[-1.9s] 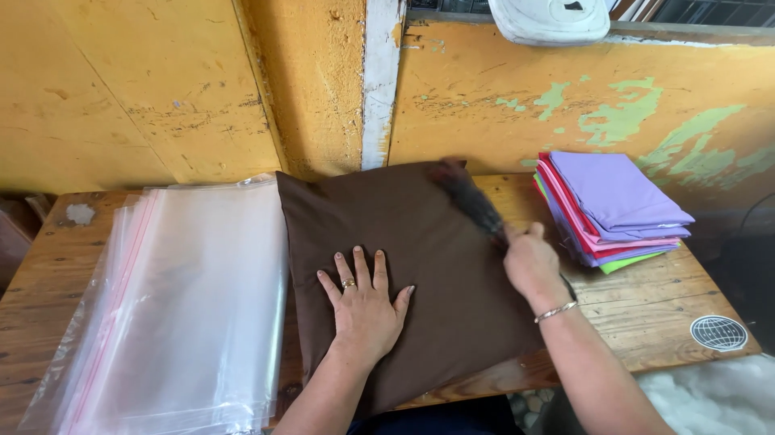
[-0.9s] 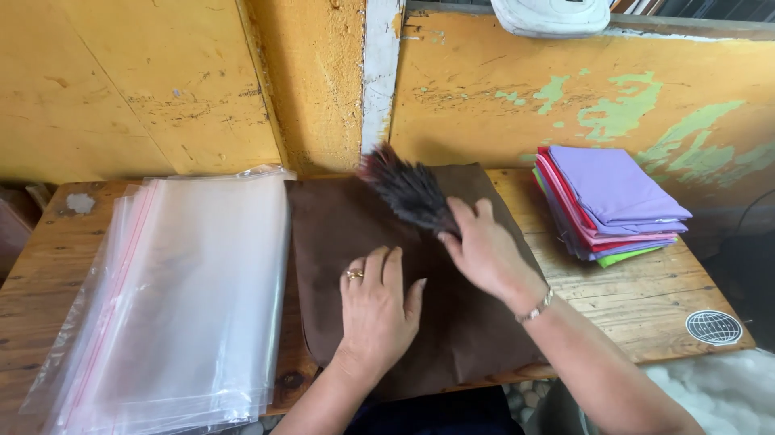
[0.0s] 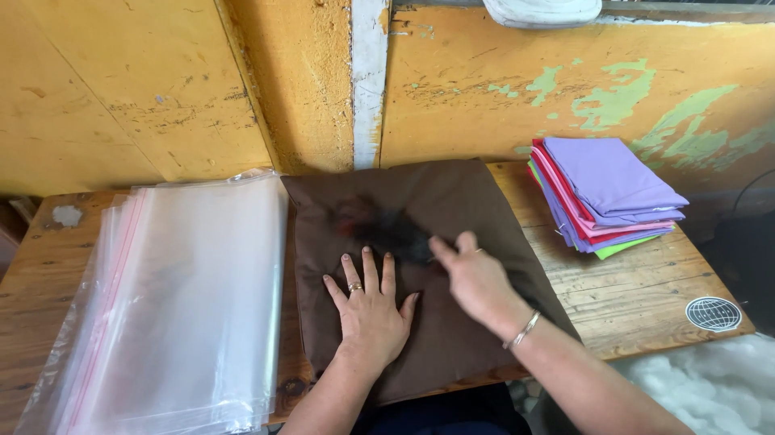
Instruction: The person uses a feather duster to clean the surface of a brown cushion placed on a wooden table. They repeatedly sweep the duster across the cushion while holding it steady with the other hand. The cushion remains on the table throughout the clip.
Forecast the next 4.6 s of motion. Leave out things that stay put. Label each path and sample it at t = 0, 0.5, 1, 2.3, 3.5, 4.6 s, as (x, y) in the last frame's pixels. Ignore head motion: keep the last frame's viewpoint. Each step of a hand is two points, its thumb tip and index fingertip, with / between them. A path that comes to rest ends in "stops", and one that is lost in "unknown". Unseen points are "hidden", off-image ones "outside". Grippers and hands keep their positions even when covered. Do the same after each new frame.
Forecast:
dark feather duster: (406, 239) (413, 233) (526, 207) (403, 293) (541, 224) (541, 224)
brown cushion: (420, 278) (415, 276) (416, 276) (415, 280) (410, 279) (454, 268)
left hand: (416, 295)/(387, 256) (417, 295)/(385, 254) (417, 295)/(386, 253) (387, 278)/(345, 240) (403, 288)/(373, 254) (422, 246)/(417, 231)
right hand: (458, 269)/(434, 242) (463, 278)/(446, 246) (552, 250)/(542, 218) (447, 332)/(421, 312) (456, 221)/(493, 197) (415, 252)/(417, 228)

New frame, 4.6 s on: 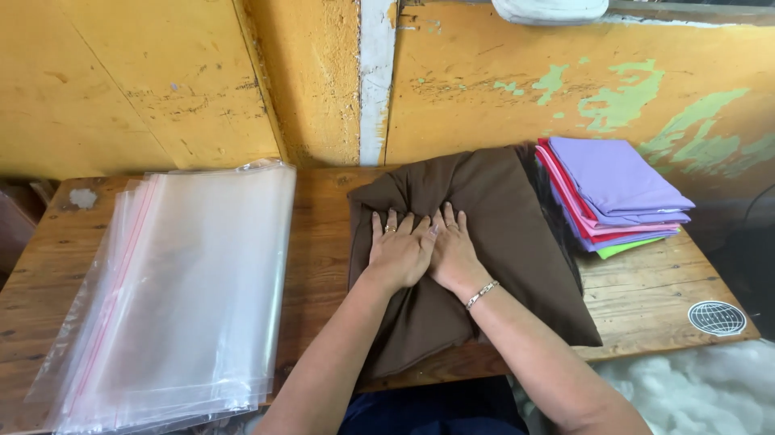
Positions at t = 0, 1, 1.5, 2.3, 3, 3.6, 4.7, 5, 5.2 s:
dark feather duster: (555, 217) (555, 217) (555, 217) (555, 217) (555, 217) (555, 217) (545, 185) (423, 167) (374, 242)
brown cushion: (460, 260) (443, 269) (437, 271) (421, 268) (422, 274) (417, 273) (427, 265) stops
left hand: (429, 235)/(425, 222) (421, 255)/(404, 259) (424, 273)/(403, 246) (406, 275)/(385, 248) (414, 236)/(410, 206) (407, 225)/(401, 198) (369, 200)/(347, 184) (343, 201)/(326, 173) (342, 200)/(325, 174)
right hand: (422, 242)/(425, 219) (467, 263)/(462, 252) (464, 273)/(458, 246) (466, 275)/(485, 226) (439, 260)/(433, 205) (433, 245)/(441, 203) (558, 227)/(572, 219) (463, 240)/(460, 211) (417, 290)/(398, 261)

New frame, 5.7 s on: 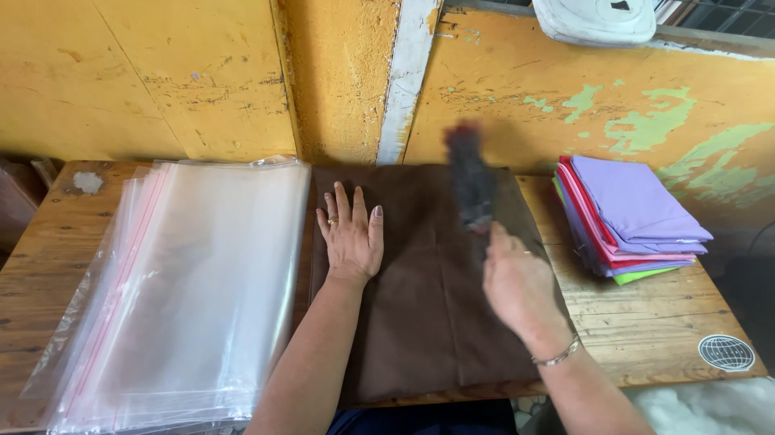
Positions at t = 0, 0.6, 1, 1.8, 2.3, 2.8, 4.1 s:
dark feather duster: (473, 196) (441, 201) (441, 202) (441, 201) (440, 202) (436, 202) (405, 231)
left hand: (380, 209)/(358, 191) (383, 208)/(364, 192) (384, 210)/(365, 195) (386, 211)/(366, 196) (384, 211)/(365, 198) (384, 212)/(364, 198) (385, 215)/(367, 205)
right hand: (494, 257)/(496, 228) (459, 250)/(462, 230) (458, 253)/(461, 233) (458, 254)/(460, 234) (456, 254)/(459, 234) (453, 255)/(457, 234) (440, 283)/(433, 252)

